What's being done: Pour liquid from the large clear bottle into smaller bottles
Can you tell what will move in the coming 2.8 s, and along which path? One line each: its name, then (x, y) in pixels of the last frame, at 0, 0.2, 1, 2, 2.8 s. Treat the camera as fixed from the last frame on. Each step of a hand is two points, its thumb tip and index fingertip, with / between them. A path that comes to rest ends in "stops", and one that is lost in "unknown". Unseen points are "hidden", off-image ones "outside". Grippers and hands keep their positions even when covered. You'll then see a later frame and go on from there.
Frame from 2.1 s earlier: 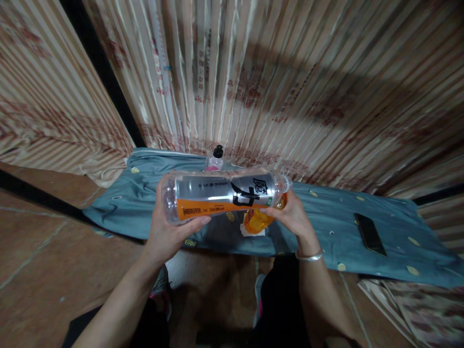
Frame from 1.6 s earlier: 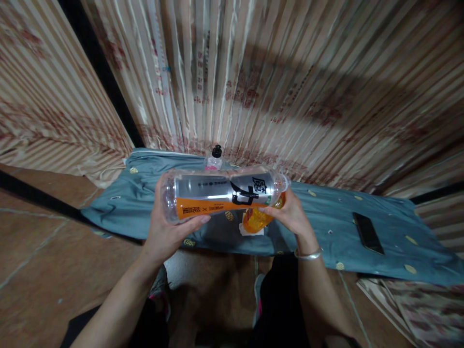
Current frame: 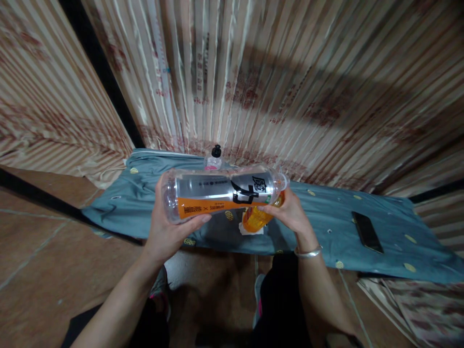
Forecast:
left hand: (211, 212)/(177, 171) (212, 212)/(178, 170) (211, 211)/(178, 171) (210, 209)/(178, 173) (213, 218)/(210, 199)

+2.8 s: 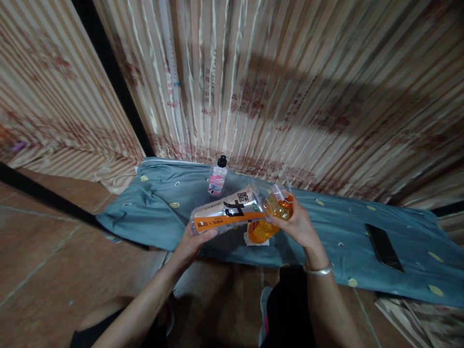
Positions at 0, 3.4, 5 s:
large clear bottle with silver and orange label: (233, 210) (208, 200) (208, 200)
orange translucent soap bottle: (267, 224) (263, 209) (254, 210)
white tissue: (254, 242) (258, 235) (275, 206)
left hand: (219, 228)/(216, 208) (272, 230)/(260, 205) (269, 231)/(256, 202)
right hand: (261, 217)/(274, 193) (265, 223)/(263, 213) (267, 232)/(259, 210)

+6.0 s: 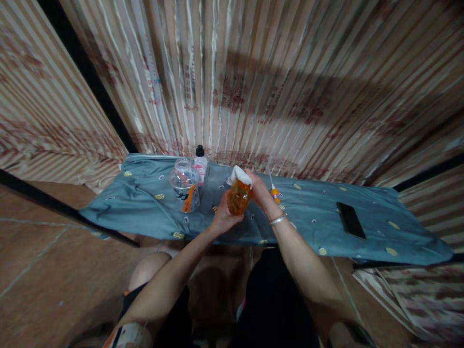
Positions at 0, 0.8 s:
white tissue: (240, 176) (247, 214)
right hand: (241, 167)/(238, 179) (249, 207)/(247, 208)

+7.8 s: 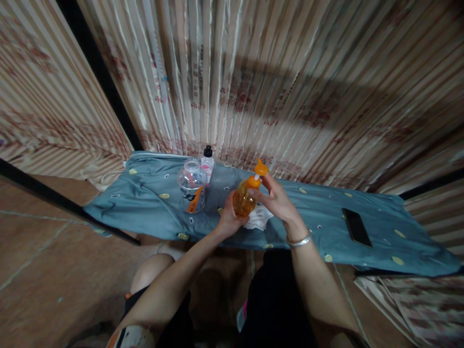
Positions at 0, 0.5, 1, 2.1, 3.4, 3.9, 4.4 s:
white tissue: (258, 218) (258, 218) (258, 218) (261, 190) (265, 195) (261, 192) (254, 197)
right hand: (244, 188)/(246, 173) (244, 185)/(245, 176) (243, 184)/(247, 178) (259, 186)/(248, 181) (251, 197)/(258, 174) (253, 203)/(267, 181) (247, 210)/(256, 192)

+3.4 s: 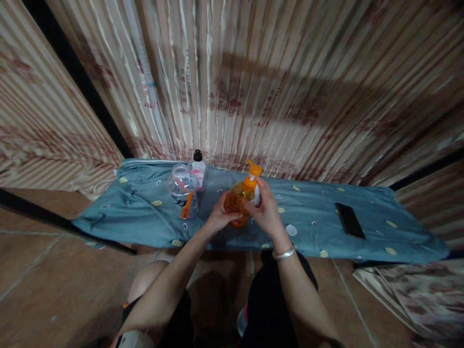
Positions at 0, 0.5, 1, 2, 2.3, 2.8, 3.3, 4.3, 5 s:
orange translucent soap bottle: (240, 202) (239, 199) (238, 196) (239, 201) (242, 202) (244, 198) (243, 199) (234, 194) (236, 196)
white tissue: (256, 196) (251, 194) (245, 199) (239, 193) (249, 197) (264, 180) (252, 217) hidden (252, 196)
orange pump dispenser top: (254, 173) (253, 173) (252, 172) (258, 172) (262, 173) (254, 172) (254, 171) (231, 146) (242, 161)
right hand: (244, 199)/(249, 175) (245, 205)/(257, 183) (240, 212)/(247, 194) (240, 204)/(239, 183) (255, 205)/(248, 186) (257, 170)/(249, 167) (253, 213)/(252, 208) unknown

